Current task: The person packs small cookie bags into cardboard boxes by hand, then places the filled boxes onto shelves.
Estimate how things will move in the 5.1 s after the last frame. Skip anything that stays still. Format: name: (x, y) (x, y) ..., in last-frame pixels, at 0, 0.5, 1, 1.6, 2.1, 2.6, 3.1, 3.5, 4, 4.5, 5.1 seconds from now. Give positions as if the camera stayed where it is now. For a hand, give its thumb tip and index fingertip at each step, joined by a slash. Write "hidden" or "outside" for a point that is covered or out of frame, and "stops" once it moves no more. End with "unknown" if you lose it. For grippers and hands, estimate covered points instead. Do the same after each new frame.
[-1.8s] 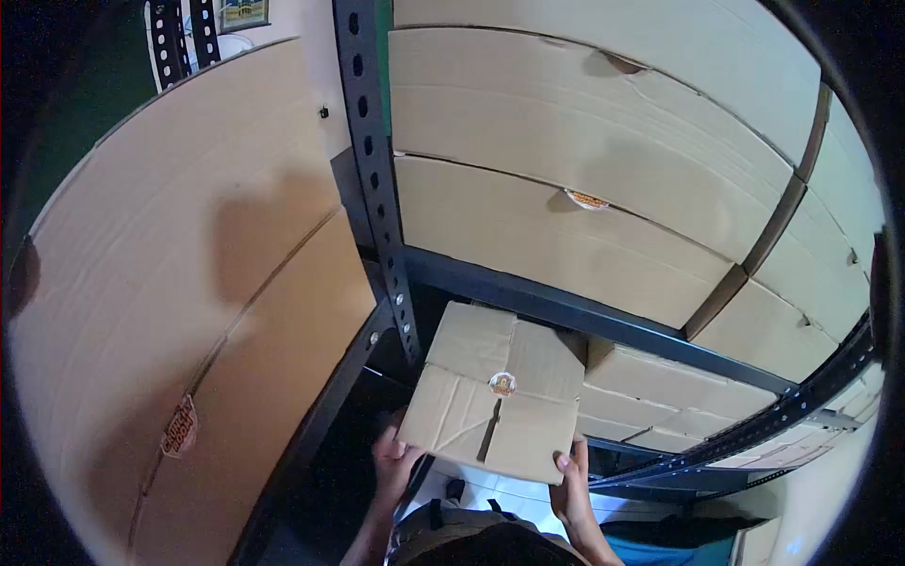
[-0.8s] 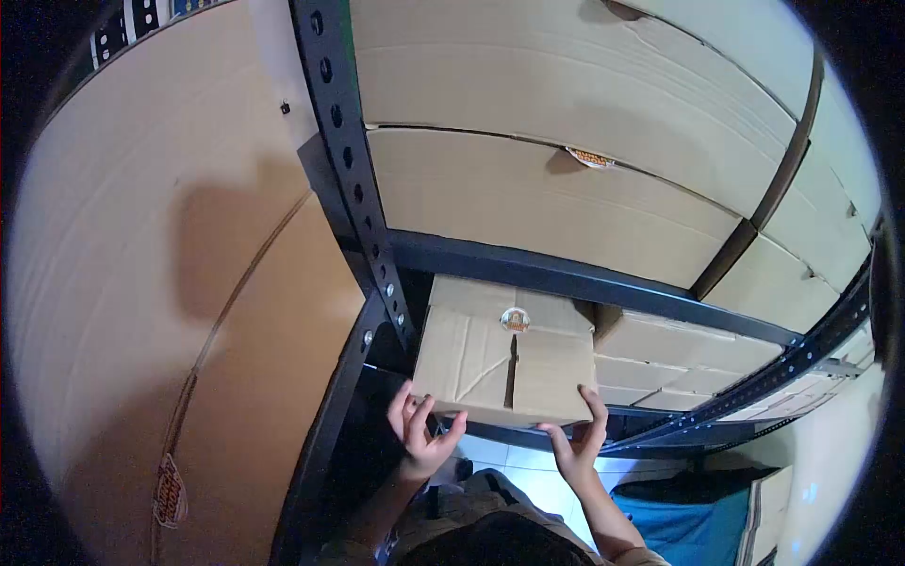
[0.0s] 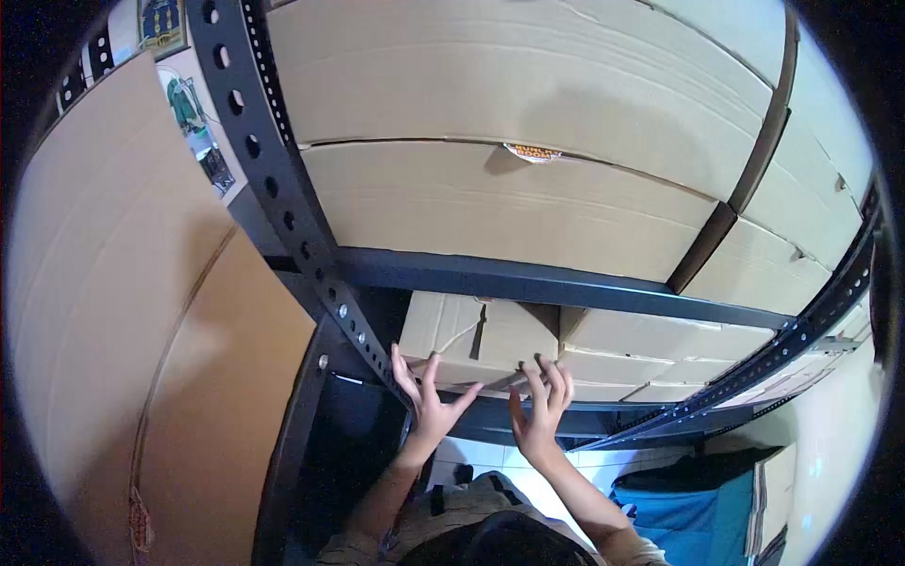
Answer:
left hand: (475, 383)/(436, 352) (477, 370)/(441, 344) (462, 374)/(451, 359) (587, 378)/(562, 328) (584, 381)/(562, 336) (675, 503)/(682, 493) (708, 538)/(712, 537) (755, 522)/(765, 516) (777, 506)/(777, 503) unknown
right hand: (519, 393)/(527, 369) (514, 371)/(519, 351) (528, 378)/(529, 369) (659, 360)/(696, 349) (654, 401)/(697, 364) (730, 527)/(739, 516) outside unknown

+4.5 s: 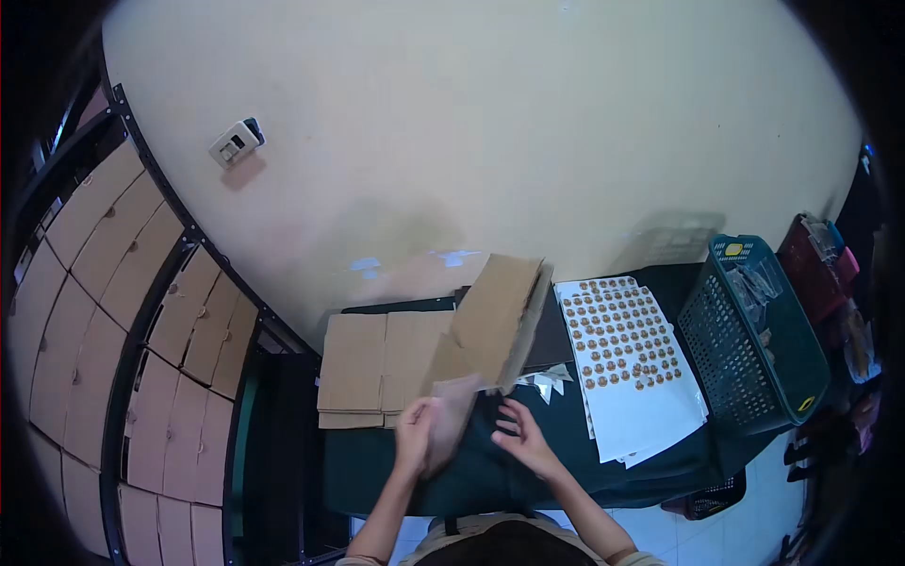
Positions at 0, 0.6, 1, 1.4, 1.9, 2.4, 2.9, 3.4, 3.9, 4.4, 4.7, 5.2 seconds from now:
foldable plain cardboard box: (481, 347) (582, 359) (555, 418) (578, 377) (566, 371) (548, 370) (548, 377) (553, 373) (543, 381) (550, 389) (541, 390) (537, 380)
left hand: (435, 404)/(440, 403) (558, 414)/(559, 414) (524, 410)/(531, 410) (556, 426)/(556, 425) (511, 398)/(515, 395) (448, 378)/(454, 382) (493, 391)/(460, 363) (532, 422)/(537, 391) (494, 408)/(504, 393) (515, 389)/(514, 379) (522, 414)/(513, 393) (480, 335)/(467, 331)
right hand: (495, 436)/(506, 402) (586, 445)/(591, 402) (622, 412)/(613, 400) (609, 413)/(611, 375) (628, 386)/(620, 357) (651, 374)/(651, 365) (611, 407)/(624, 383) (603, 394)/(621, 378) (567, 424)/(581, 395) (566, 428)/(581, 402) (565, 425)/(578, 400) (620, 393)/(640, 372)

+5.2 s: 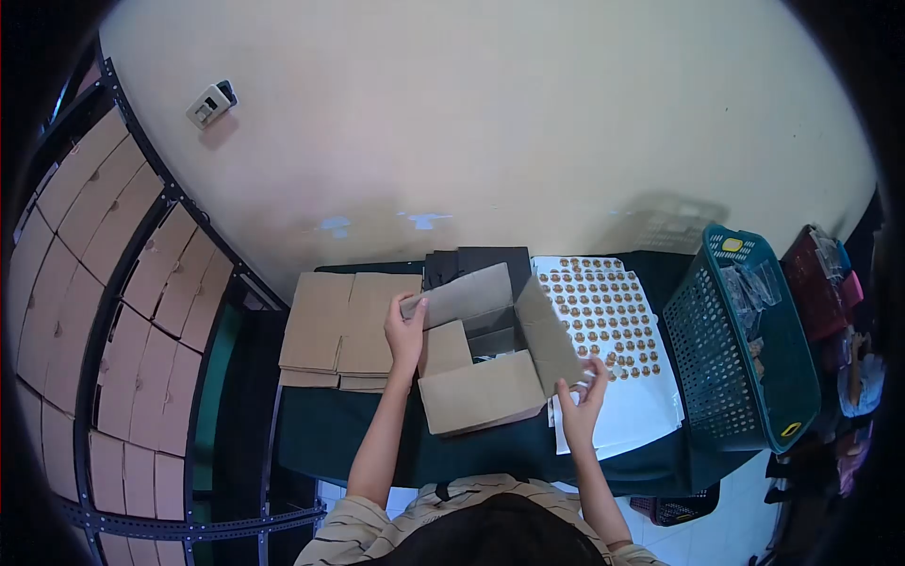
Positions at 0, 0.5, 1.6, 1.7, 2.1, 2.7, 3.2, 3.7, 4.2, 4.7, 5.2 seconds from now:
foldable plain cardboard box: (488, 357) (484, 370) (494, 384) (495, 383) (492, 384) (489, 386) (484, 387) (480, 389) (481, 389) (483, 393) (487, 396)
left hand: (424, 301)/(413, 295) (452, 343)/(417, 314) (494, 365)/(438, 327) (498, 366)/(460, 324) (493, 360)/(478, 326) (473, 354)/(461, 333) (472, 341)/(458, 318) (457, 341)/(448, 326) (465, 344)/(462, 331) (490, 358)/(486, 336) (463, 355)/(461, 340)
right hand: (571, 384)/(598, 364) (502, 423)/(508, 406) (477, 322)/(471, 313) (478, 316)/(468, 309) (491, 327)/(459, 315) (502, 335)/(473, 325) (486, 328)/(469, 317) (489, 334)/(468, 331) (481, 386)/(471, 366) (478, 391)/(475, 373) (536, 393)/(551, 376)

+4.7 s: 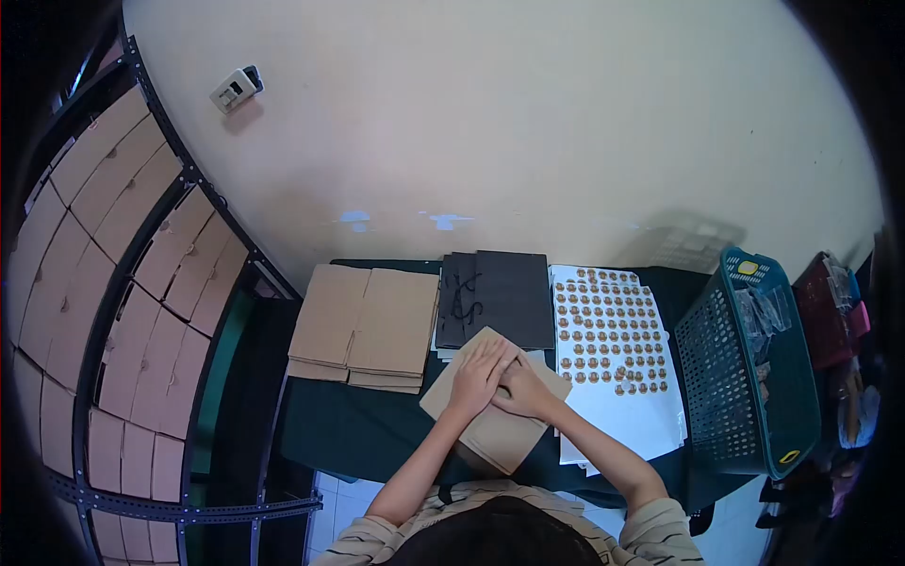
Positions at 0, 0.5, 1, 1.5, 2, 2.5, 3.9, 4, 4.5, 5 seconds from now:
foldable plain cardboard box: (495, 399) (502, 396) (543, 383) (516, 410) (517, 412) (506, 408) (511, 414) (510, 408) (518, 401) (532, 414)
left hand: (505, 365)/(502, 343) (477, 359)/(475, 344) (445, 344)/(463, 344) (444, 396)/(455, 410) (477, 414)/(462, 393) (426, 412)/(414, 394) (490, 474)/(494, 446) (493, 477)/(495, 451) (494, 458)/(490, 448) (465, 417)/(445, 390)
right hand: (490, 397)/(488, 378) (546, 403)/(562, 387) (608, 368)/(598, 351) (573, 409)/(564, 423) (546, 403)/(559, 387) (565, 418)/(586, 403) (513, 374)/(512, 346) (509, 376)/(509, 355) (512, 369)/(513, 365) (540, 456)/(573, 433)

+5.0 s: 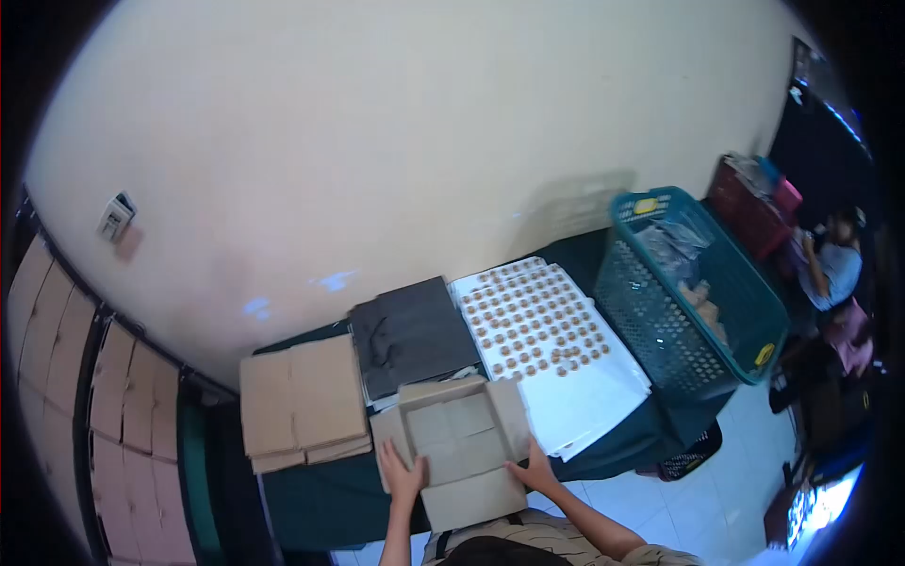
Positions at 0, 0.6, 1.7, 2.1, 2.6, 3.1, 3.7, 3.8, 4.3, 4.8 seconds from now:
foldable plain cardboard box: (455, 441) (455, 431) (486, 417) (482, 418) (466, 422) (452, 433) stops
clear zip bag of cookies: hidden hidden hidden (703, 299) (697, 227) (538, 379) (459, 439) (459, 437) (480, 416) (519, 378)
round logo sticker: hidden hidden hidden hidden hidden hidden (575, 365) (575, 363) (566, 367) (542, 379)
left hand: (418, 457)/(389, 439) (410, 448)/(396, 430) (454, 388)/(432, 374) (502, 421)/(490, 405) (545, 431)/(526, 399) (522, 415)/(510, 400) (459, 443)/(455, 437) (458, 440)/(454, 436) (482, 418)/(474, 412) (512, 387)/(505, 375)
right hand: (507, 464)/(528, 431) (588, 388)/(599, 369) (680, 300)/(677, 293) (692, 303)/(694, 299) (717, 238)/(718, 239) (565, 368)/(562, 370) (567, 377)/(571, 360) (566, 378)/(571, 359) (567, 369)/(569, 365) (556, 375)/(552, 366)

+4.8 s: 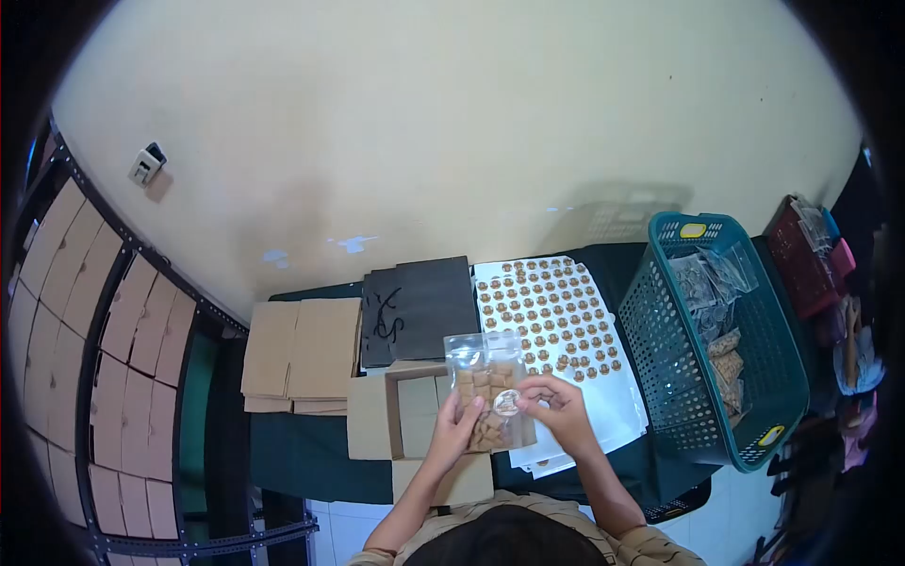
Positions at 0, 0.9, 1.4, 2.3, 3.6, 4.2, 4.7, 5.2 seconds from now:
clear zip bag of cookies: (489, 392) (476, 403) (481, 399) (499, 407) (495, 410) (489, 407) (487, 408) (461, 416)
round logo sticker: (506, 403) (479, 416) (487, 412) (501, 423) (497, 423) (491, 421) (486, 425) hidden
left hand: (477, 400)/(477, 384) (477, 417)/(467, 389) (481, 415)/(473, 388) (496, 428)/(497, 413) (492, 428)/(492, 416) (482, 418)/(483, 415) (450, 388)/(455, 383) (443, 399)/(442, 396)
right hand: (522, 403)/(522, 392) (489, 419)/(499, 405) (494, 414)/(506, 396) (503, 414)/(503, 392) (497, 421)/(498, 396) (493, 419)/(493, 396) (486, 427)/(491, 395) (478, 418)/(488, 414)

